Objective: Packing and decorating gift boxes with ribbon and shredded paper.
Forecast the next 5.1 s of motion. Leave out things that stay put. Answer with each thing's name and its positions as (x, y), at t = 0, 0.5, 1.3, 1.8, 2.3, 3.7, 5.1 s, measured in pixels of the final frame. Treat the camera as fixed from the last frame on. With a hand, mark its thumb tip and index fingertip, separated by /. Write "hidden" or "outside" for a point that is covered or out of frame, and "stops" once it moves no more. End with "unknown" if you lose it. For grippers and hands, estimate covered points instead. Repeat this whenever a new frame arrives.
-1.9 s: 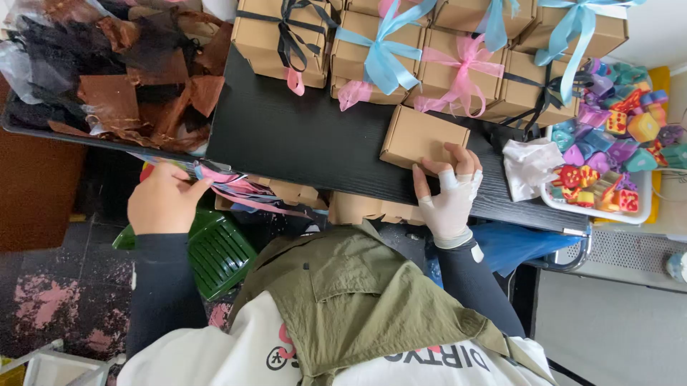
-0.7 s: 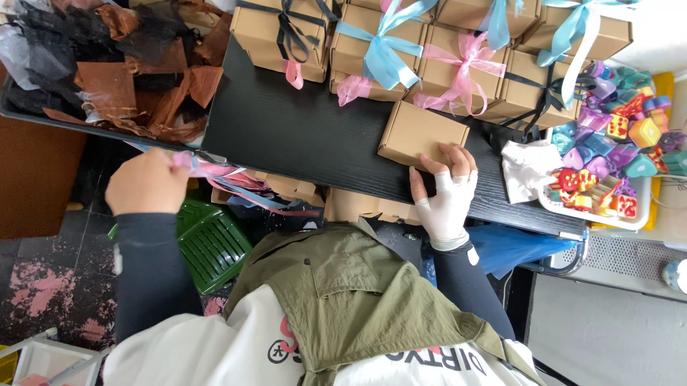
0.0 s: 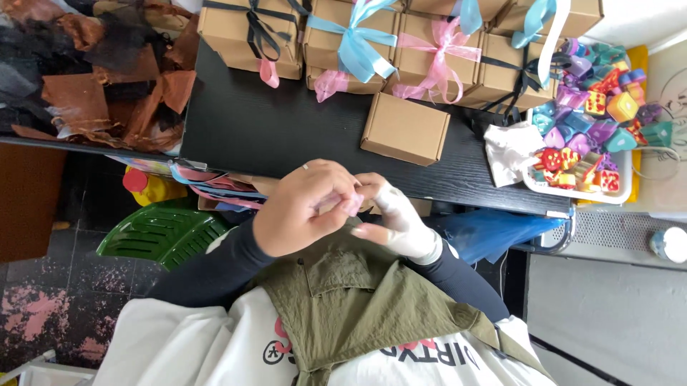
small cardboard gift box: (406, 129) (406, 129) (406, 129) (405, 130) (356, 152) (334, 171) (373, 174)
sheer pink ribbon: (343, 203) (366, 199) (351, 165) (367, 241) (342, 221) (417, 186) (428, 175)
left hand: (349, 203)/(347, 201) (359, 196)/(365, 177) (239, 162)/(249, 160) (310, 226)/(324, 229) (316, 156)/(346, 159) (327, 158)/(328, 119) (425, 186)/(442, 110)
right hand: (354, 231)/(352, 204) (387, 199)/(389, 180) (482, 246)/(491, 183) (413, 168)/(440, 107) (359, 194)/(408, 154) (454, 180)/(481, 201) (412, 171)/(406, 172)

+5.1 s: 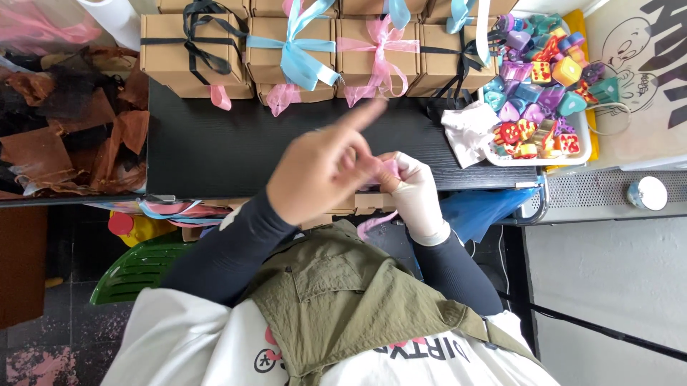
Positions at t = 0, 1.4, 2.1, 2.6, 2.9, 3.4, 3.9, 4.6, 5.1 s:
small cardboard gift box: (335, 177) (330, 170) (324, 168) (327, 168) (338, 161) (345, 166) (342, 169) (366, 175) (370, 180)
sheer pink ribbon: (388, 169) (367, 164) (390, 163) (395, 179) (363, 180) (350, 215) (390, 219) (359, 202) (357, 197)
left hand: (379, 182)/(381, 105) (360, 214)/(360, 126) (357, 209)/(375, 151) (361, 213)/(369, 156) (380, 183)/(382, 136) (364, 169)/(370, 123) (365, 162)/(357, 117) (336, 169)/(348, 136) (339, 168)/(349, 140)
right hand: (375, 167)/(370, 169) (376, 167)/(374, 157) (420, 153)/(429, 149) (451, 192)/(454, 197) (343, 248)/(341, 243) (435, 209)/(426, 219) (363, 147)/(370, 112) (384, 170)/(395, 173) (382, 198)/(397, 215)

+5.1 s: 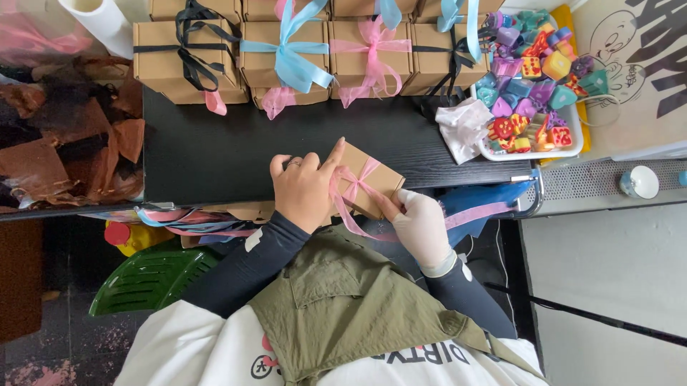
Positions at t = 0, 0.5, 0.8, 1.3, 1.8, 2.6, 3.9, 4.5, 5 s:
small cardboard gift box: (365, 181) (365, 184) (374, 188) (399, 168) (408, 155) (346, 181) (338, 177) (337, 175) (345, 171)
sheer pink ribbon: (352, 198) (350, 207) (317, 205) (341, 215) (381, 206) (350, 189) (342, 198) (335, 173) (341, 167)
left hand: (333, 170)/(343, 142) (322, 173)/(324, 140) (306, 178)/(318, 161) (335, 223)/(340, 222) (360, 229)/(366, 224) (335, 188)/(316, 144) (355, 217)/(357, 184) (288, 142)/(287, 125) (346, 182)/(335, 171)
right hand: (378, 199)/(393, 215) (394, 191)/(393, 210) (405, 194)/(403, 210) (410, 190)/(386, 180) (417, 189)/(382, 182) (378, 190)/(379, 191) (368, 164)/(375, 183) (368, 162)/(375, 183) (375, 164)/(390, 185)

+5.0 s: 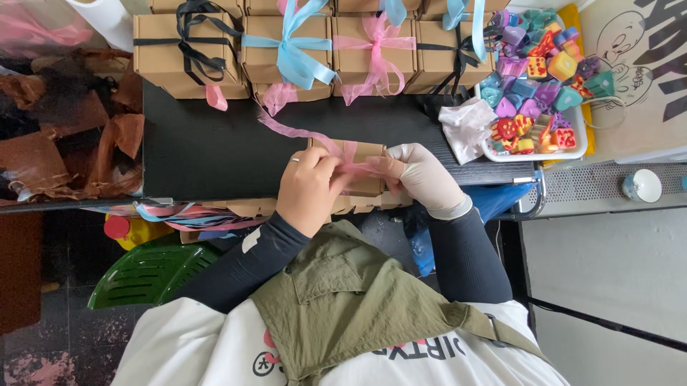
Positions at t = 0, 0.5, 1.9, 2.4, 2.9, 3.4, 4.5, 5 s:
small cardboard gift box: (348, 167) (360, 170) (362, 161) (346, 160) (343, 162) (345, 174) (341, 171) (340, 169)
sheer pink ribbon: (343, 163) (354, 155) (365, 163) (343, 170) (337, 161) (336, 173) (336, 168) (335, 167)
left hand: (349, 178)/(337, 167) (358, 172)/(345, 164) (351, 160)/(346, 160) (339, 187)/(342, 147) (325, 166)/(304, 170) (304, 175)/(287, 182) (319, 180)/(351, 161) (325, 174)/(331, 166)
right hand: (378, 160)/(393, 182) (359, 120)/(359, 137) (415, 264)/(416, 248) (367, 196)/(379, 181) (360, 175)/(374, 158) (371, 175)/(377, 171) (368, 181)/(360, 177) (368, 183)/(356, 174)

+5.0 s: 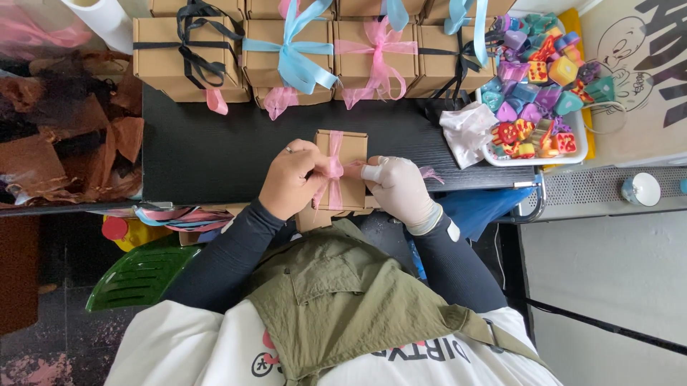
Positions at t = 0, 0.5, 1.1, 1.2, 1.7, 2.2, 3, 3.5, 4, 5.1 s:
small cardboard gift box: (340, 170) (349, 177) (338, 169) (337, 172) (349, 186) (350, 185) (354, 174) (349, 175) (353, 175) (285, 3)
sheer pink ribbon: (335, 168) (345, 179) (338, 168) (334, 175) (344, 182) (347, 182) (350, 178) (346, 180) (360, 180) (289, 1)
left hand: (325, 176)/(331, 168) (335, 178)/(332, 169) (333, 172)/(335, 140) (332, 175)/(342, 161) (338, 186)/(349, 183) (341, 183)/(350, 173) (317, 186)/(297, 165) (320, 199)/(304, 169) (343, 203)/(334, 157) (280, 40)/outside
right hand: (368, 184)/(356, 176) (381, 174)/(396, 170) (326, 199)/(332, 191) (328, 208)/(349, 210) (362, 177)/(369, 174) (352, 183)/(369, 180) (379, 164)/(390, 170) (377, 163)/(385, 166) (367, 201)/(370, 152) (387, 176)/(389, 145)

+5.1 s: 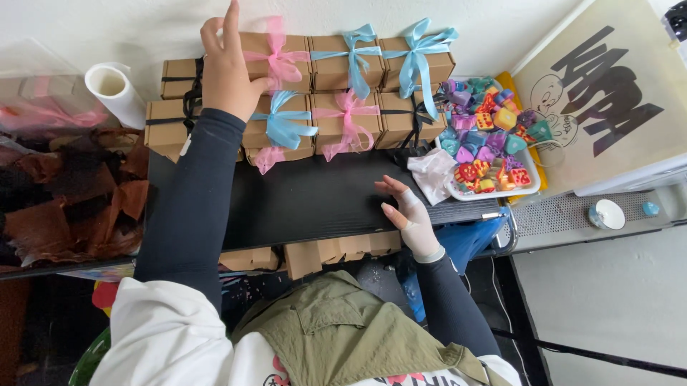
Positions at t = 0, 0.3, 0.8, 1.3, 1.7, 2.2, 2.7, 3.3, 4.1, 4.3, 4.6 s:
small cardboard gift box: (274, 62) (272, 43) stops
sheer pink ribbon: (278, 57) (270, 43) (270, 43) (270, 43) (270, 43) (270, 43) (270, 43) (270, 43) hidden hidden hidden
small cardboard box with hinged lid: hidden hidden (313, 227) (315, 230) (312, 227) (360, 229) (379, 235) (320, 136) (318, 142) stops
blue plastic bag: (464, 244) (464, 244) (464, 244) (464, 244) (464, 244) (464, 244) (464, 244) (464, 244) (461, 231) stops
left hand: (272, 84)/(232, 0) (260, 118)/(221, 62) (234, 180)/(231, 170) (229, 181)/(225, 169) (230, 180)/(228, 169) (254, 186)/(255, 184) (346, 267)/(343, 255) (293, 171)/(299, 145) (393, 264)/(399, 257) (394, 253)/(396, 241) (388, 241)/(395, 220)
right hand: (382, 210)/(383, 179) (398, 218)/(396, 222) (335, 218)/(343, 213) (340, 210)/(339, 220) (338, 212)/(337, 222) (382, 232)/(369, 228) (408, 229)/(380, 230) (440, 219)/(434, 235) (424, 220)/(414, 217) (419, 210)/(408, 213) (390, 245)/(386, 232)

